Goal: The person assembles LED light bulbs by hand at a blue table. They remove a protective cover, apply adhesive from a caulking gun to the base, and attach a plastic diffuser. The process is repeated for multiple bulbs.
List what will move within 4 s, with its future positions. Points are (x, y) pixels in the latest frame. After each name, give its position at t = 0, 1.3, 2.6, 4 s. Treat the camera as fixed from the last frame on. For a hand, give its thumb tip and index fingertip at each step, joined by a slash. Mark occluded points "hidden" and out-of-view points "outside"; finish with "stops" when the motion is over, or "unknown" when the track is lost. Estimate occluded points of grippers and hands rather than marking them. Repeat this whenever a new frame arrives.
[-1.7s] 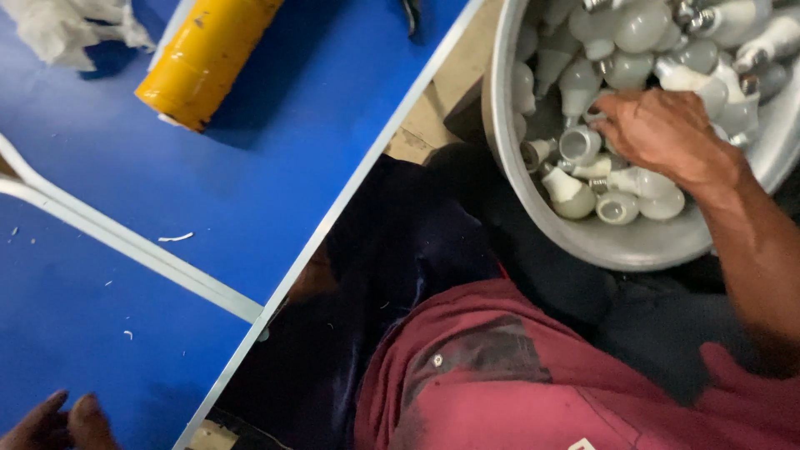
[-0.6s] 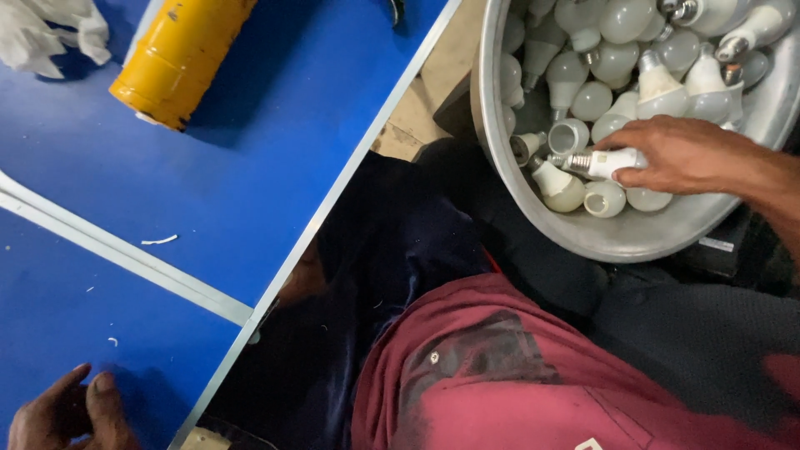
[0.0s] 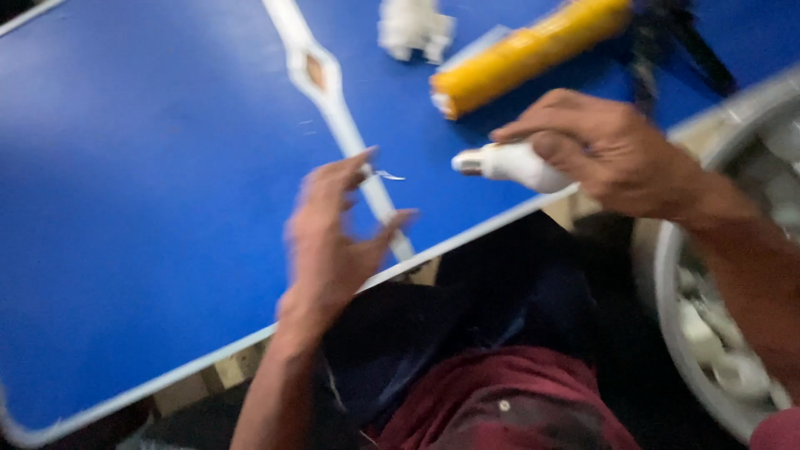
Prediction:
white LED bulb base: (494, 161) (342, 137) (342, 146) (319, 120)
translucent plastic diffuser dome: (548, 166) (344, 105) (342, 118) outside
left hand: (406, 214)/(366, 154) (371, 151)/(332, 96) (365, 161)/(336, 142) (354, 137)/(316, 100)
right hand: (534, 144)/(498, 132) (329, 90)/(332, 113) (314, 116)/(325, 120) outside

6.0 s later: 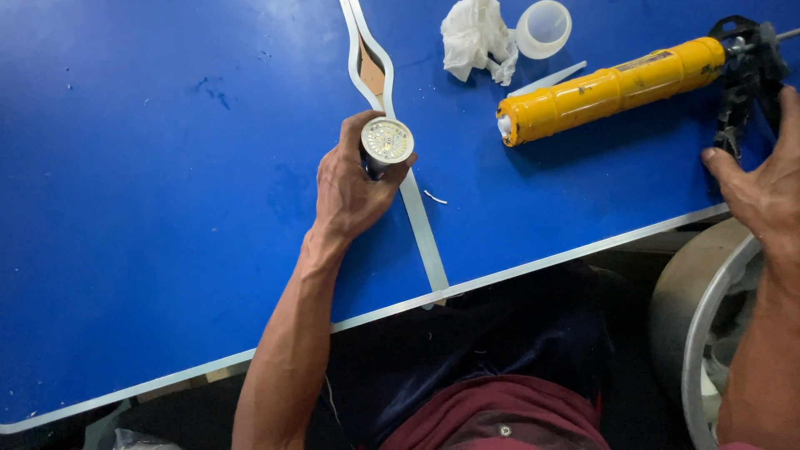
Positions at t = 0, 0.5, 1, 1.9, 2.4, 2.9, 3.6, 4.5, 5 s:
white LED bulb base: (386, 144) (387, 142) (386, 143) (387, 143) (372, 132) (374, 132) (373, 124) stops
left hand: (415, 163)/(381, 118) (416, 162)/(381, 119) (412, 160)/(380, 122) (414, 161)/(380, 122) (398, 145)/(362, 102) (391, 145)/(365, 100) (388, 139)/(365, 104) (392, 141)/(369, 104) (390, 138)/(363, 111)

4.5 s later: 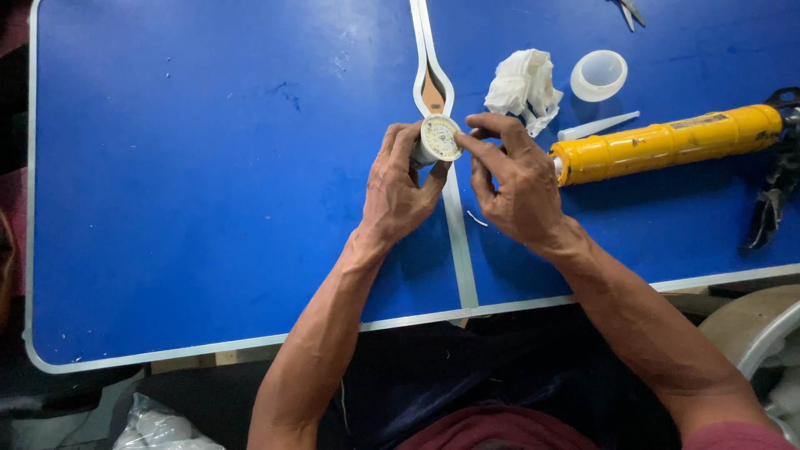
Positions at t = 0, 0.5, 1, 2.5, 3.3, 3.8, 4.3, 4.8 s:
left hand: (449, 159)/(435, 123) (447, 156)/(427, 128) (446, 158)/(421, 133) (448, 162)/(425, 133) (445, 159)/(424, 125) (440, 159)/(416, 129) stops
right hand: (479, 151)/(455, 137) (481, 155)/(452, 144) (484, 158)/(448, 141) (490, 149)/(461, 144) (490, 158)/(458, 139) (516, 150)/(491, 130) (573, 194)/(555, 165) (564, 186)/(564, 172)

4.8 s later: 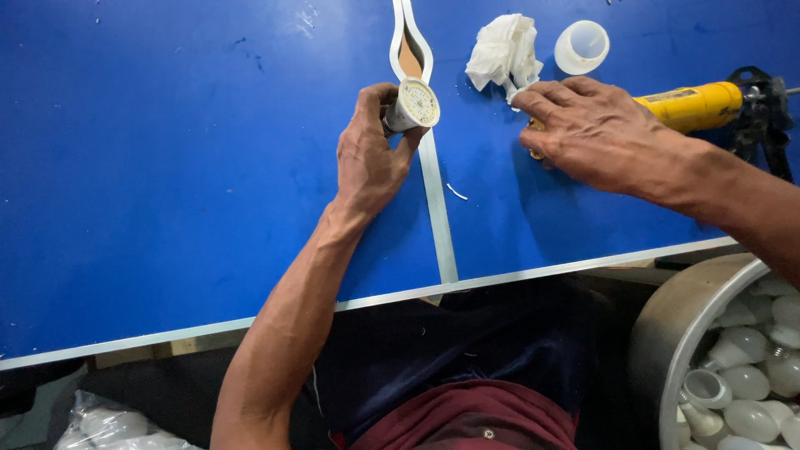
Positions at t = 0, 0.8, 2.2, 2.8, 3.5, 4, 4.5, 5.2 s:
left hand: (427, 129)/(397, 93) (428, 129)/(416, 86) (428, 127)/(405, 96) (431, 129)/(409, 96) (435, 133)/(425, 101) (423, 131)/(405, 100) stops
right hand: (541, 159)/(541, 145) (459, 123)/(438, 88) (472, 129)/(437, 112) (468, 131)/(432, 108) (472, 126)/(438, 95) (481, 133)/(455, 114) (707, 164)/outside (727, 158)/(798, 113)

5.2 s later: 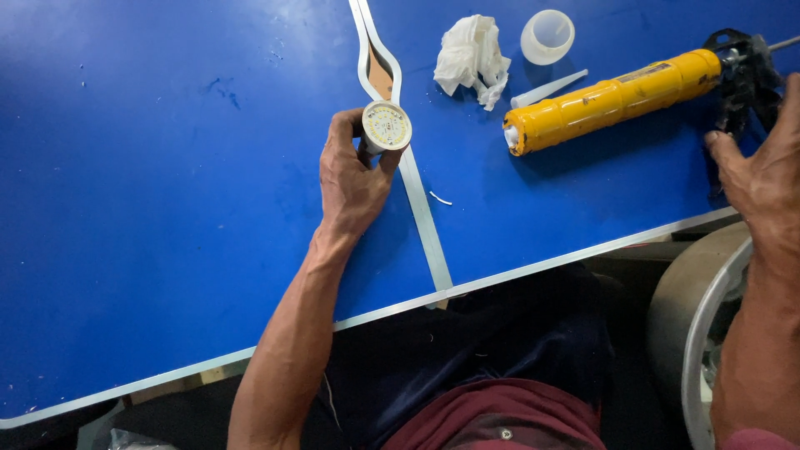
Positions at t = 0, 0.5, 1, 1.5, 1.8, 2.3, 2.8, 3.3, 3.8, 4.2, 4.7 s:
left hand: (404, 142)/(376, 118) (404, 142)/(375, 117) (403, 141)/(376, 117) (401, 142)/(374, 118) (399, 143)/(372, 119) (400, 143)/(372, 118) (395, 148)/(368, 114) (403, 149)/(383, 109) (395, 140)/(370, 113) (402, 141)/(370, 118) (397, 144)/(360, 124)
right hand: (714, 129)/(779, 75) (714, 130)/(785, 65) (715, 131)/(779, 89) (689, 111)/(756, 52) (527, 174)/(496, 134) (532, 150)/(514, 140) (448, 164)/(423, 130) (424, 151)/(401, 123) (427, 155)/(404, 143) (428, 148)/(403, 128) (427, 155)/(401, 134)

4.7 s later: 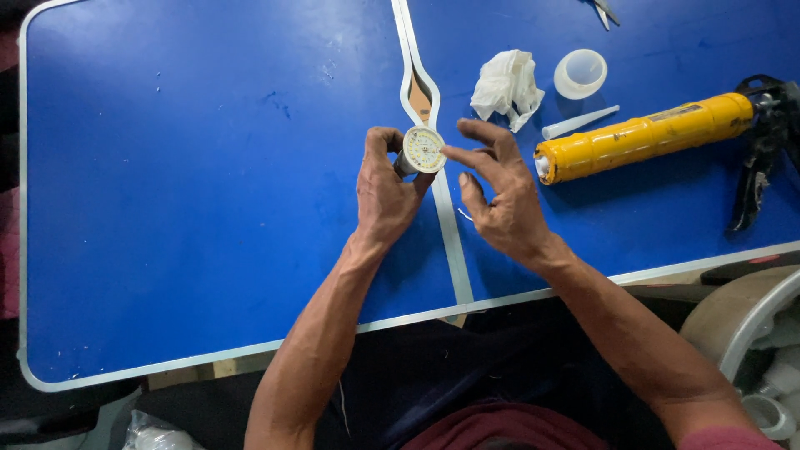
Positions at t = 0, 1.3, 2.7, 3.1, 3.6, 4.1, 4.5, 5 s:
left hand: (433, 161)/(402, 140) (423, 165)/(402, 144) (435, 162)/(421, 140) (433, 159)/(421, 136) (433, 159)/(413, 143) (422, 163)/(404, 144) (425, 166)/(409, 151) (441, 154)/(423, 140)
right hand: (463, 172)/(441, 151) (427, 161)/(424, 124) (435, 139)/(427, 105) (440, 145)/(422, 116) (450, 185)/(441, 151) (414, 197)/(401, 153) (404, 188)/(397, 138) (460, 176)/(448, 135)

